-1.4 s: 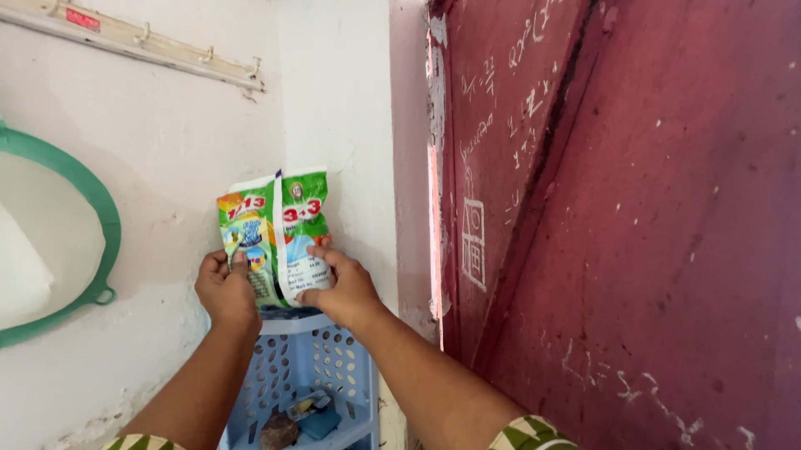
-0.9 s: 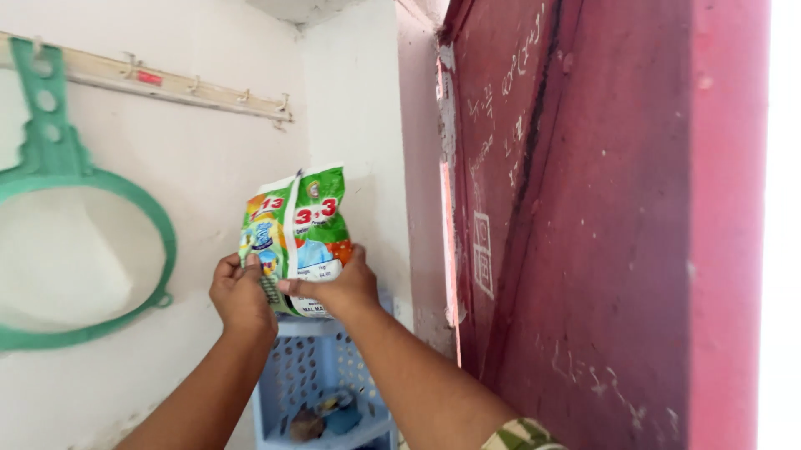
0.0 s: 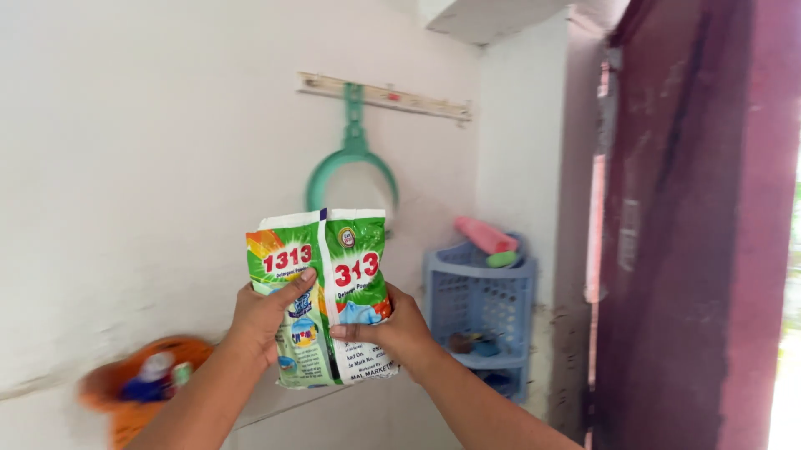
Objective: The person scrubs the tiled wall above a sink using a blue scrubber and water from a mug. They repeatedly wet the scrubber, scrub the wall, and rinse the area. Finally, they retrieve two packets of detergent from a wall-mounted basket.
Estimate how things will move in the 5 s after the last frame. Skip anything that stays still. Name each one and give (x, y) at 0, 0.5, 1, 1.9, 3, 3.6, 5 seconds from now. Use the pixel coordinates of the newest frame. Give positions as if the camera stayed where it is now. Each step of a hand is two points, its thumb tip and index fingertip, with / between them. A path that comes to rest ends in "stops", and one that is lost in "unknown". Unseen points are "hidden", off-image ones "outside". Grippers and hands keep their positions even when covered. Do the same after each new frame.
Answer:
green and white detergent packets: (322, 297) outside outside outside outside outside outside
left hand: (314, 273)/(309, 268) (4, 430)/(22, 413) outside outside unknown
right hand: (337, 334)/(350, 295) outside outside outside outside outside outside

